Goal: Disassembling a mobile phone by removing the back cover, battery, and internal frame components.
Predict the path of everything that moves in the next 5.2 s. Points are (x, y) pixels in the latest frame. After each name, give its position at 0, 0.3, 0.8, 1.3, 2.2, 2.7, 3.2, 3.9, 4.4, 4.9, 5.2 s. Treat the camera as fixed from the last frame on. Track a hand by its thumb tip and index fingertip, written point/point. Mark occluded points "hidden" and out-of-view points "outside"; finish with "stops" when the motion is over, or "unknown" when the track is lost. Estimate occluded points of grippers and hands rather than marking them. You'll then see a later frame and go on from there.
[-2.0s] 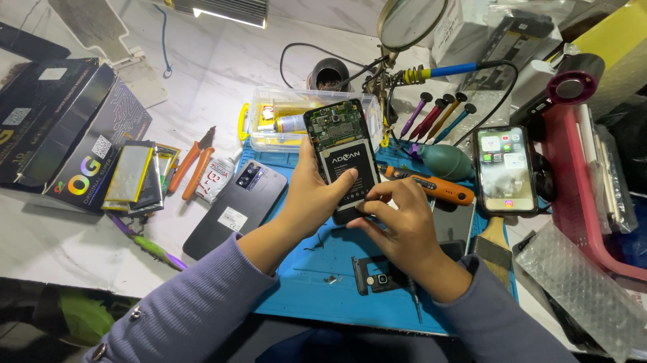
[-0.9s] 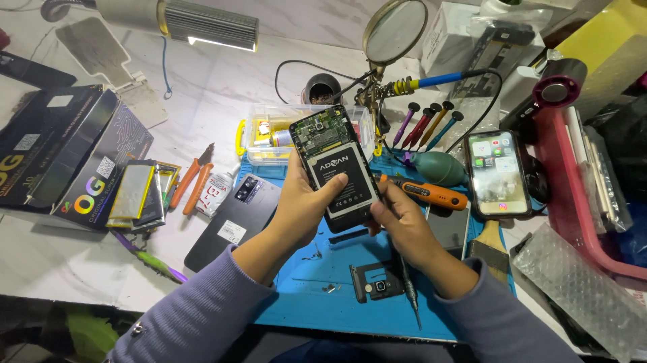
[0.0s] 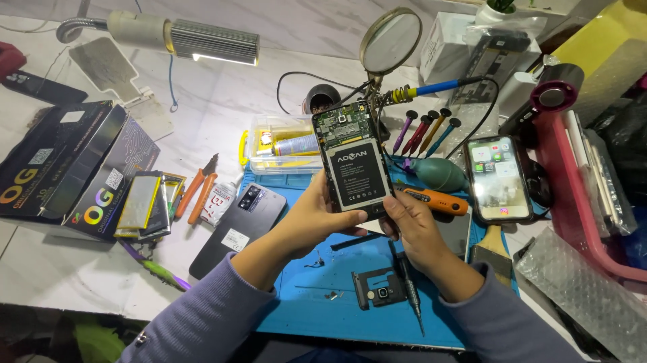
black Advan phone with exposed battery: (353, 161) (349, 162) (343, 157) (364, 167) (384, 167) (389, 167) (395, 179) (402, 178) (396, 176) (380, 186) (362, 194)
left hand: (366, 216)/(355, 174) (364, 214)/(353, 177) (359, 206)/(346, 171) (371, 231)/(367, 190) (368, 233)/(381, 205) (377, 222)/(368, 244) (369, 222)/(363, 246) (383, 237)/(360, 260) (379, 235)/(354, 260) (355, 202)/(360, 234) (363, 212)/(374, 216)
right hand: (389, 194)/(380, 222) (377, 199)/(374, 217) (367, 216)/(365, 207) (369, 213)/(372, 229) (393, 214)/(374, 222) (391, 219)/(369, 222) (382, 242)/(360, 224) (390, 243)/(371, 227) (395, 238)/(370, 228) (395, 238)/(366, 231) (376, 244)/(355, 258)

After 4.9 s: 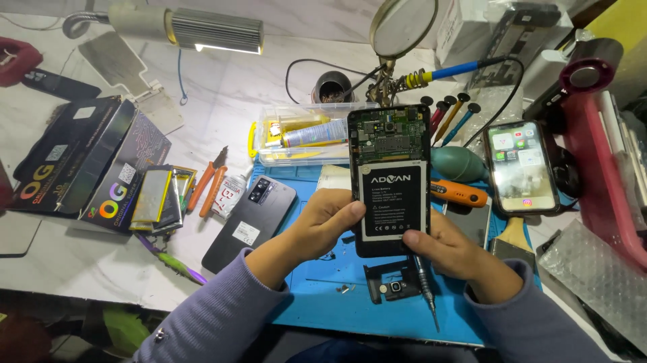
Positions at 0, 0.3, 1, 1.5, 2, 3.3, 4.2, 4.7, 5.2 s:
black Advan phone with exposed battery: (390, 179) (372, 188) (367, 184) (335, 164) (326, 156) (337, 166) (321, 161) (329, 164) (350, 178)
black inner frame cover with camera lens: (391, 281) (391, 281) (391, 281) (391, 281) (391, 281) (391, 281) (391, 281) (385, 283) (367, 277)
silver precision screwdriver: (426, 286) (426, 286) (426, 286) (426, 286) (426, 286) (396, 233) (413, 222) (420, 271) (420, 271)
left hand: (363, 198)/(369, 230) (372, 207)/(384, 211) (367, 203)/(380, 197) (339, 168)/(349, 157) (310, 166)/(353, 151) (335, 170)/(357, 152) (323, 168)/(337, 146) (329, 168)/(343, 152) (316, 161)/(370, 167)
right hand: (406, 234)/(377, 226) (386, 240)/(365, 254) (393, 243)/(392, 269) (383, 219)/(380, 242) (429, 241)/(406, 247) (408, 223)/(400, 227) (400, 221)/(389, 190) (390, 297)/(380, 259) (380, 284)/(376, 270)

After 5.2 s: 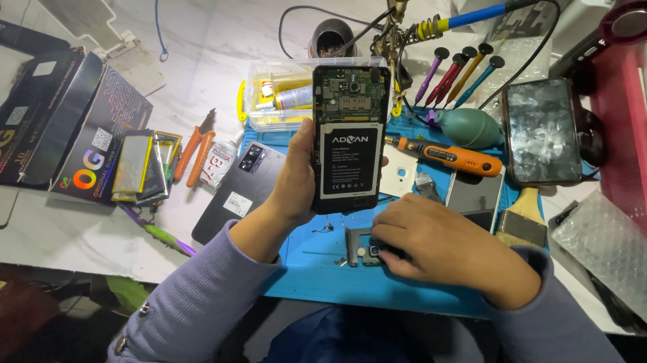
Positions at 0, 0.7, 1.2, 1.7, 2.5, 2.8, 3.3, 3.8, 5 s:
black Advan phone with exposed battery: (349, 139) (347, 139) (358, 154) (373, 167) (393, 206) (393, 206) (393, 211) stops
black inner frame cover with camera lens: (367, 247) (361, 235) (412, 229) (463, 161) (438, 177) (440, 177) (435, 184) stops
left hand: (309, 119)/(373, 126) (311, 116)/(372, 132) (332, 123)/(381, 144) (353, 135)/(387, 150) (386, 174)/(408, 189) (383, 168)/(407, 192) (389, 180)/(408, 197) (397, 190)/(404, 180) (389, 188)/(408, 188)
right hand: (380, 255)/(377, 241) (378, 224)/(375, 223) (441, 222)/(427, 204) (486, 163)/(518, 136) (435, 159)/(442, 150) (444, 161)/(448, 148) (431, 167)/(434, 157) (431, 157)/(430, 150) (436, 159)/(423, 165)

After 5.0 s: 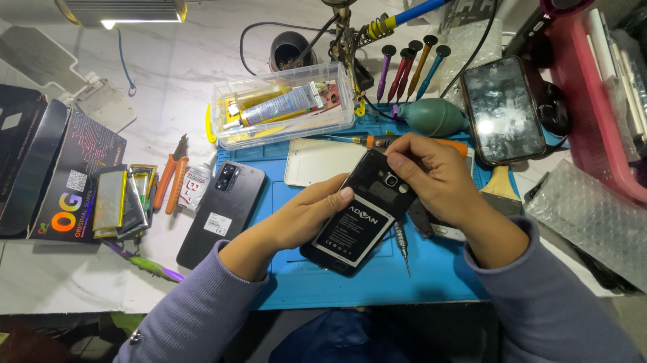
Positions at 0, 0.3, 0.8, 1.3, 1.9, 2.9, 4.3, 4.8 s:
black Advan phone with exposed battery: (360, 212) (358, 201) (354, 199) (357, 209) (363, 222) (377, 245) (378, 239) (382, 247)
black inner frame cover with camera lens: (385, 180) (372, 163) (368, 160) (374, 179) (384, 200) (398, 238) (394, 226) (398, 231)
left hand: (349, 190)/(373, 187) (336, 174)/(370, 166) (330, 173)/(366, 165) (330, 173)/(353, 197) (347, 190)/(358, 219) (364, 220)/(362, 239) (363, 223)/(374, 221) (377, 238)/(381, 235)
right hand: (388, 156)/(380, 163) (388, 170)/(379, 179) (367, 183)/(350, 202) (400, 178)/(406, 214) (392, 199)/(395, 216) (406, 216)/(419, 246) (393, 226)/(418, 241) (387, 233)/(423, 241)

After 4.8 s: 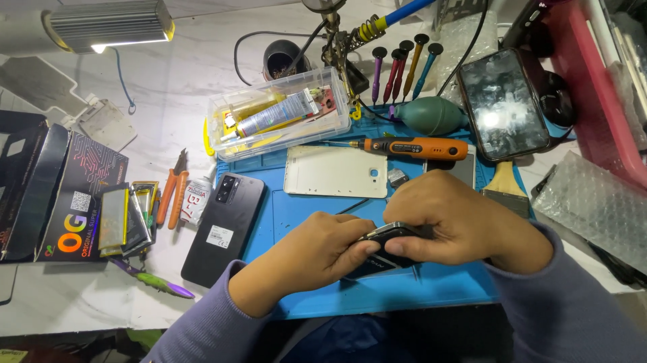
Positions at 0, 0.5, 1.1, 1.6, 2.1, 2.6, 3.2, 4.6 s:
black Advan phone with exposed battery: (377, 253) (372, 242) (355, 249) (351, 234) (375, 218) (383, 218) (389, 208) (351, 204)
black inner frame cover with camera lens: (392, 236) (391, 225) (367, 229) (355, 203) (386, 173) (386, 172) (395, 161) hidden
left hand: (371, 243)/(378, 240) (357, 228)/(372, 223) (339, 201)/(352, 227) (312, 170)/(343, 209) (342, 206)/(357, 235) (351, 231)/(375, 227) (354, 240)/(376, 201) (342, 194)/(345, 175)
right hand: (378, 240)/(417, 246) (381, 236)/(417, 238) (366, 226)/(401, 245) (359, 231)/(379, 249) (390, 198)/(369, 194) (399, 190)/(375, 184) (406, 175)/(384, 183) (365, 181)/(355, 182)

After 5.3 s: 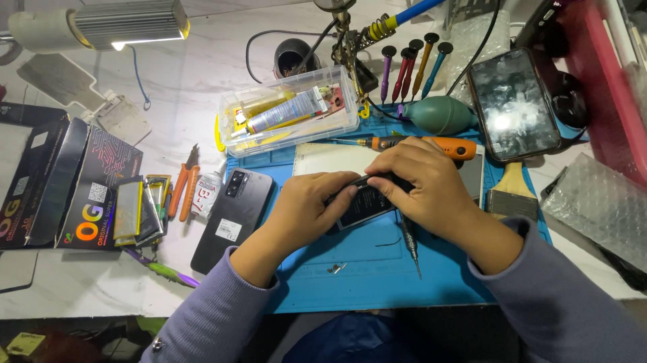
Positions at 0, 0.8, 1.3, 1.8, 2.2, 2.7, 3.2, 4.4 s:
black Advan phone with exposed battery: (366, 200) (366, 222) (343, 135) (290, 118) (294, 129) (295, 137) (310, 138) (331, 151)
black inner frame cover with camera lens: hidden hidden (350, 91) (274, 76) (277, 91) (287, 99) (297, 99) (323, 110)
thin black plastic strip: hidden hidden (348, 210) (348, 210) (348, 210) (348, 210) (347, 218) (383, 159)
left hand: (354, 186)/(359, 175) (360, 206)/(364, 210) (284, 143)/(331, 133) (304, 150)/(287, 120) (307, 157)/(290, 129) (291, 154)/(289, 129) (302, 157)/(296, 128) (317, 171)/(316, 131)
right hand: (369, 177)/(366, 175) (363, 196)/(360, 186) (388, 167)/(392, 123) (367, 193)/(356, 182) (392, 186)/(382, 184) (410, 177)/(408, 167) (354, 209)/(354, 209) (381, 179)/(386, 163)

